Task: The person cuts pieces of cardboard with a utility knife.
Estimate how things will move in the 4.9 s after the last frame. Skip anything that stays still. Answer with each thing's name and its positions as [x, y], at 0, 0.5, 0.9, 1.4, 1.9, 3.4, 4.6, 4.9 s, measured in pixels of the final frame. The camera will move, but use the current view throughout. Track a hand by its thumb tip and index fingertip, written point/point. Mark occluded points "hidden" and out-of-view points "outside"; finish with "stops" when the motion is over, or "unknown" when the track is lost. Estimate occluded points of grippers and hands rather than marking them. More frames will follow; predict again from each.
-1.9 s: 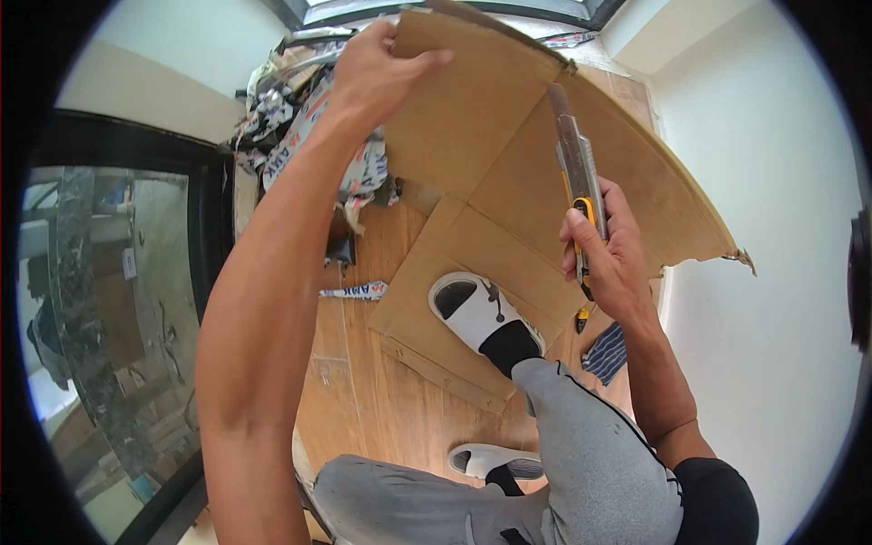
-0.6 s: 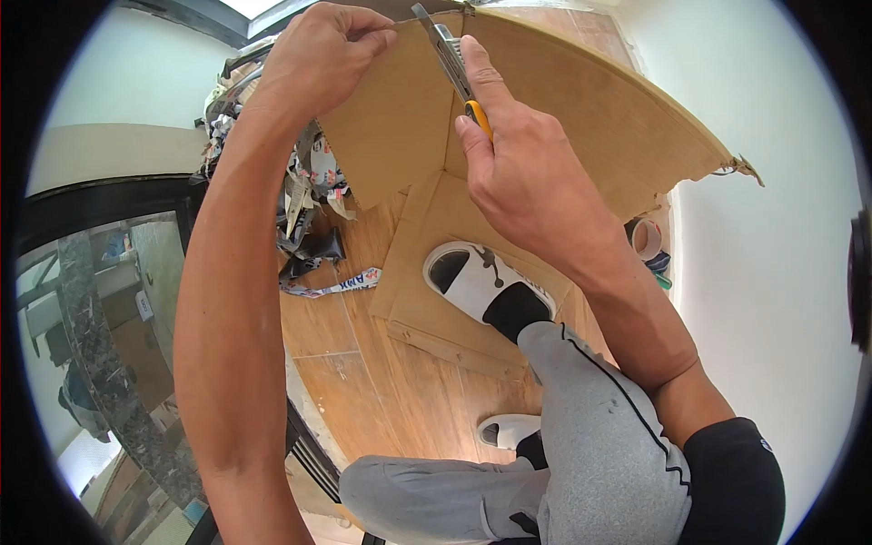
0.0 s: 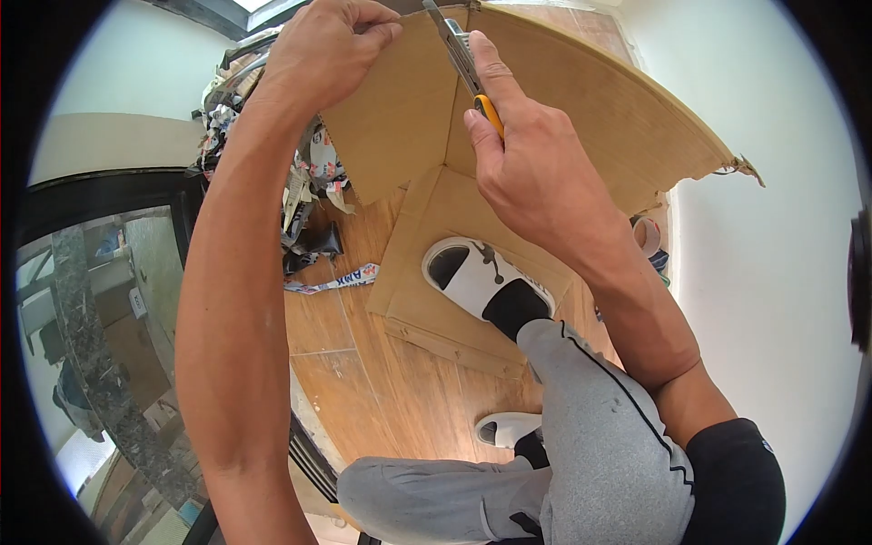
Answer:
yellow utility knife: [471, 78] [470, 70] [462, 62] [457, 81] [454, 78] [446, 105] [441, 119] [445, 136]
large cardboard box: [559, 95] [578, 103] [580, 104] [572, 114] [573, 123] [562, 142] [559, 150] [551, 160]
left hand: [393, 28]/[385, 25] [395, 30]/[404, 32] [396, 26]/[404, 36] [389, 31]/[391, 42] [396, 31]/[392, 39] [376, 114]/[367, 110] [364, 102]/[362, 95] [356, 102]/[352, 95]
right hand: [479, 114]/[483, 39] [478, 102]/[480, 41] [473, 101]/[480, 40] [466, 119]/[475, 59] [476, 132]/[477, 66] [464, 152]/[468, 101] [459, 155]/[456, 110] [474, 187]/[465, 131]

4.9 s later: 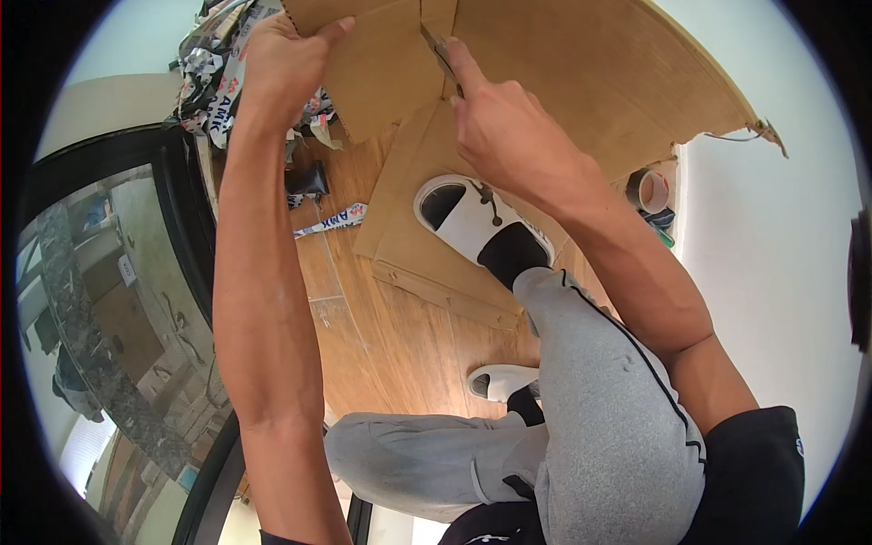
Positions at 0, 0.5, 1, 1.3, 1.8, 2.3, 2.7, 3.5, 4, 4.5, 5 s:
yellow utility knife: [441, 57] [442, 65] [437, 75] [432, 82] [434, 80] [435, 86] [428, 89] [428, 100] [430, 106] [437, 118] [438, 126]
large cardboard box: [561, 93] [565, 105] [561, 111] [554, 110] [556, 112] [555, 115] [556, 118] [548, 125] [548, 128] stops
left hand: [341, 26]/[337, 20] [360, 53]/[359, 49] [360, 52]/[353, 42] [351, 51]/[345, 42] [351, 52]/[347, 41] [362, 82]/[361, 77] [362, 77]/[361, 72] [361, 81]/[361, 75] [361, 79]/[360, 75] [375, 104]/[371, 95] [367, 100]/[366, 91]
right hand: [474, 113]/[465, 54] [459, 106]/[459, 60] [462, 120]/[454, 73] [452, 116]/[449, 79] [454, 116]/[448, 75] [458, 122]/[450, 78] [463, 140]/[446, 89] [458, 145]/[445, 96] [456, 145]/[445, 104] [455, 153]/[455, 111] [455, 159]/[448, 119]

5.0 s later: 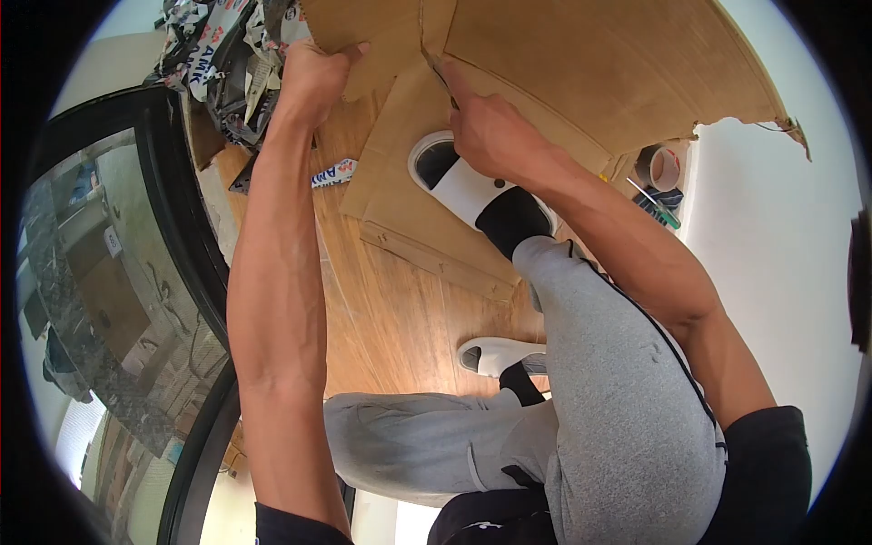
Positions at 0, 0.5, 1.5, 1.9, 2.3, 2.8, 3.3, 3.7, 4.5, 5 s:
yellow utility knife: [441, 75] [433, 67] [432, 81] [447, 89] [439, 80] [501, 124] [522, 166] [433, 210] [298, 291] [325, 254]
large cardboard box: [561, 93] [563, 90] [559, 96] [559, 99] [556, 100] [509, 63] stops
creased cardboard strip: hidden hidden hidden [364, 42] [368, 44] [300, 65] [213, 335] [322, 435] [291, 411] [296, 402]
left hand: [363, 44]/[363, 37] [364, 41]/[363, 35] [364, 39]/[364, 34] [356, 41]/[355, 35] [351, 44]/[349, 35] [300, 110]/[301, 90] [259, 389]/[260, 374] [337, 455]/[335, 448] [292, 408]/[291, 405] [297, 400]/[297, 393]
right hand: [458, 111]/[453, 69] [452, 106]/[448, 62] [446, 110]/[447, 68] [461, 127]/[465, 83] [447, 108]/[451, 65] [512, 143]/[515, 98] [442, 179]/[436, 151] [331, 275]/[314, 252] [322, 306]/[319, 286] [349, 269]/[349, 251]

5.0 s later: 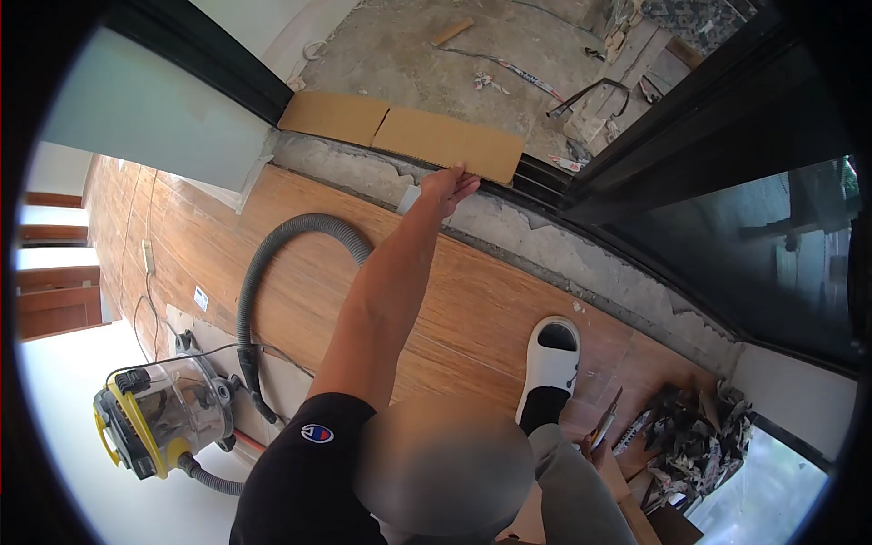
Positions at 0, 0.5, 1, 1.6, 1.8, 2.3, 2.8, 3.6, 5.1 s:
yellow utility knife: [605, 422] [596, 435] [600, 418] [471, 153] [445, 103] [438, 63] [405, 70] [356, 105] [414, 95]
left hand: [461, 163]/[468, 168] [464, 169]/[469, 176] [510, 234]/[512, 249] [198, 225]/[204, 235] [132, 294]/[139, 307] [345, 437]/[351, 447] [308, 154]/[296, 144] [321, 112]/[286, 125] [314, 114]/[310, 118]
right hand: [588, 438]/[592, 435] [588, 443]/[596, 441] [583, 426]/[595, 423] [452, 169]/[470, 170] [424, 123]/[440, 132] [419, 80]/[435, 87] [394, 96]/[421, 96] [359, 122]/[368, 103] [400, 78]/[399, 91]

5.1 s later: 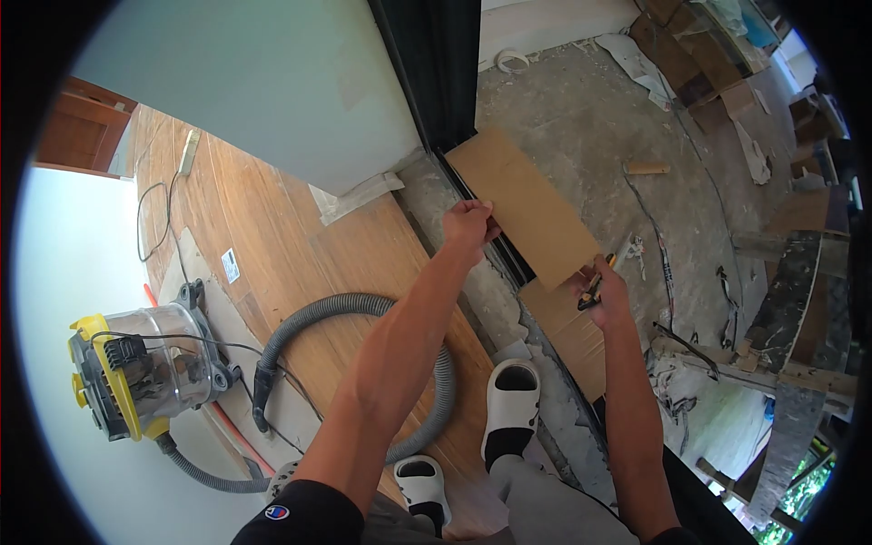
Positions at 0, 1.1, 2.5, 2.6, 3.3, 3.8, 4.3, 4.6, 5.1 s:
yellow utility knife: [597, 282] [591, 230] [576, 218] [573, 218] [613, 280] [602, 307] [662, 306] [634, 331] [634, 330]
creased cardboard strip: [572, 334] [572, 334] [572, 334] [572, 334] [572, 334] [572, 327] [618, 360] [590, 358] [591, 336]
plain cardboard strip: [523, 207] [500, 202] [503, 203] [503, 203] [526, 219] stops
left hand: [490, 202]/[484, 205] [474, 197]/[462, 198] [486, 218]/[456, 195] [487, 219]/[456, 197] [488, 240]/[462, 233] [551, 329]/[540, 329] [616, 329]/[610, 329] [593, 327]/[610, 330] [574, 330]/[576, 325]
right hand: [601, 252]/[586, 256] [566, 247]/[576, 246] [564, 240]/[575, 234] [563, 240]/[573, 231] [585, 297]/[612, 296] [588, 329]/[614, 317] [625, 332]/[633, 333] [609, 340]/[620, 349] [612, 356]/[633, 344]

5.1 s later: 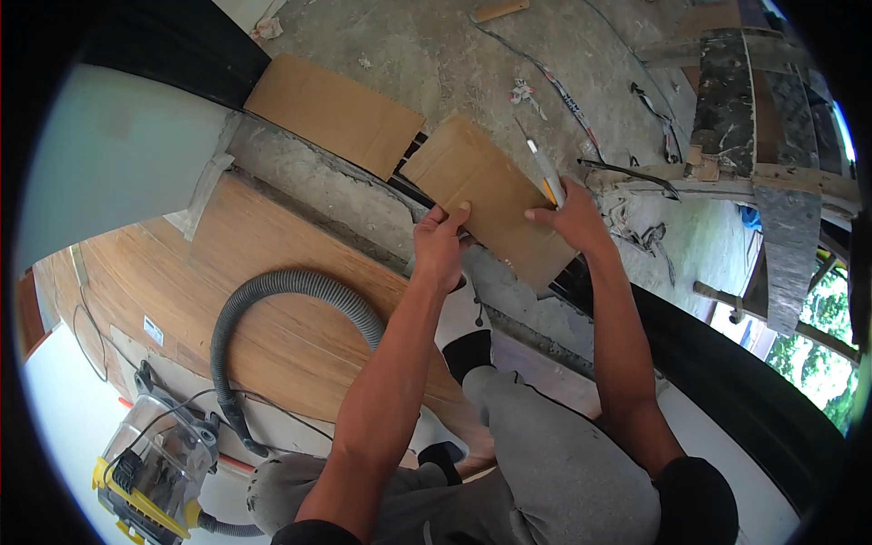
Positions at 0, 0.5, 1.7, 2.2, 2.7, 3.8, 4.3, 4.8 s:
yellow utility knife: [546, 174] [595, 159] [548, 185] [541, 188] [592, 158] [576, 195] [569, 199] [564, 200]
creased cardboard strip: [490, 202] [498, 187] [478, 189] [474, 200] [454, 132] [476, 189] [478, 190] [477, 197]
left hand: [466, 203]/[469, 196] [465, 178]/[469, 174] [443, 209]/[415, 189] [431, 197]/[384, 176] [406, 131]/[403, 129] [446, 196]/[442, 217] [430, 181]/[395, 172] [442, 183]/[422, 120]
right hand: [531, 214]/[554, 190] [563, 180]/[587, 189] [541, 212]/[555, 193] [537, 216]/[550, 196] [565, 181]/[578, 184] [551, 215]/[569, 209] [548, 220]/[566, 215] [546, 221]/[567, 215]

